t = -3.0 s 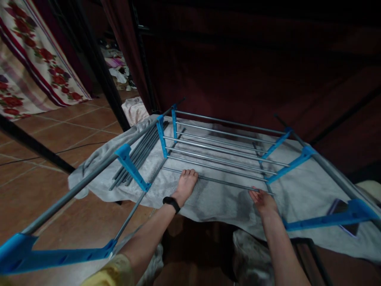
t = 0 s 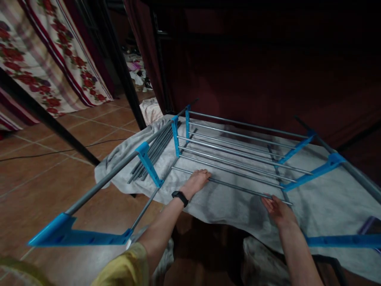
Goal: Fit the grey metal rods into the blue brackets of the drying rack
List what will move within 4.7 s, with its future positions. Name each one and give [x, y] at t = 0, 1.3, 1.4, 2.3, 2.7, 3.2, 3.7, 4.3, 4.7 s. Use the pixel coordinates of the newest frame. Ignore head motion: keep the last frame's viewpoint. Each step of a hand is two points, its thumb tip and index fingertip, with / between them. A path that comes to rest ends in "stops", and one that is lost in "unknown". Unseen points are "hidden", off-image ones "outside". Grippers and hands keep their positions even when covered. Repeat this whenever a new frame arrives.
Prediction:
left hand: [207, 181]/[209, 180] [206, 178]/[209, 180] [206, 177]/[210, 180] [204, 175]/[211, 175] [202, 176]/[210, 176] [205, 176]/[211, 176] [203, 177]/[210, 177] [202, 175]/[207, 178] [191, 168]/[189, 158]
right hand: [270, 198]/[273, 197] [271, 201]/[272, 197] [271, 200]/[273, 197] [272, 196]/[277, 197] [271, 196]/[275, 196] [271, 197]/[274, 196] [271, 198]/[274, 196] [273, 201]/[275, 197] [276, 203]/[279, 197]

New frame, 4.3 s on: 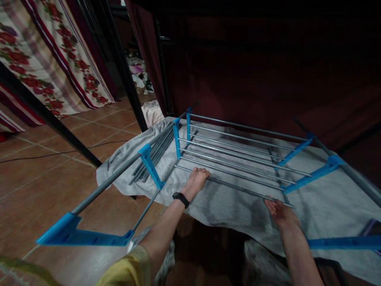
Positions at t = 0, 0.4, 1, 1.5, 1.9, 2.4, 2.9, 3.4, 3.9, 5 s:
grey metal rod: [227, 184] [232, 183] [232, 183] [232, 182] [231, 179] [226, 168] [222, 163] [219, 154] [231, 158] [229, 181]
left hand: [203, 177]/[208, 179] [192, 170]/[191, 160] [184, 162]/[178, 161] [188, 162]/[186, 162] [194, 161]/[193, 162] [216, 159]/[213, 160] [226, 162]/[226, 158] [231, 165]/[230, 153] [226, 166]/[233, 155] [217, 181]/[223, 180]
right hand: [274, 203]/[276, 199] [277, 205]/[280, 199] [278, 205]/[279, 199] [277, 204]/[279, 199] [277, 204]/[279, 199] [271, 200]/[274, 195] [258, 197]/[259, 193] [246, 194]/[245, 191] [249, 193]/[248, 191] [263, 192]/[265, 192]

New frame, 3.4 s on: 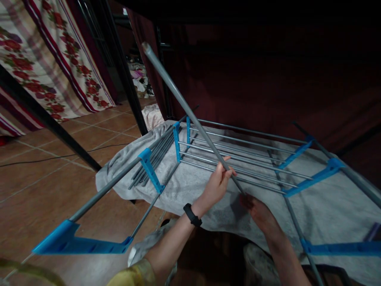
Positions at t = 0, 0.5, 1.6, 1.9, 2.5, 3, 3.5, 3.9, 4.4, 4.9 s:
grey metal rod: [219, 157] [231, 162] [230, 185] [230, 187] [230, 188] [229, 187] [226, 186] [224, 186] [227, 188] [228, 188]
left hand: [231, 169]/[230, 157] [226, 170]/[233, 158] [217, 185]/[224, 184] [214, 184]/[220, 183] [206, 180]/[210, 183] [206, 180]/[210, 183] [206, 181]/[210, 182] [206, 181]/[210, 182] [207, 181]/[212, 183] [210, 185]/[213, 187]
right hand: [247, 198]/[246, 195] [250, 197]/[249, 194] [264, 196]/[266, 196] [266, 200]/[268, 199] stops

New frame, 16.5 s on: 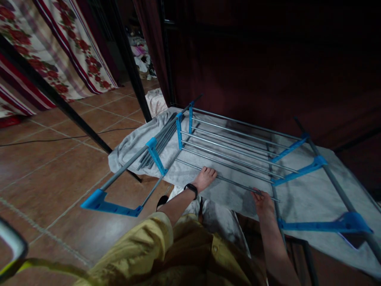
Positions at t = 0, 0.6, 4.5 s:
left hand: [213, 176]/[215, 175] [208, 173]/[212, 173] [189, 164]/[188, 164]

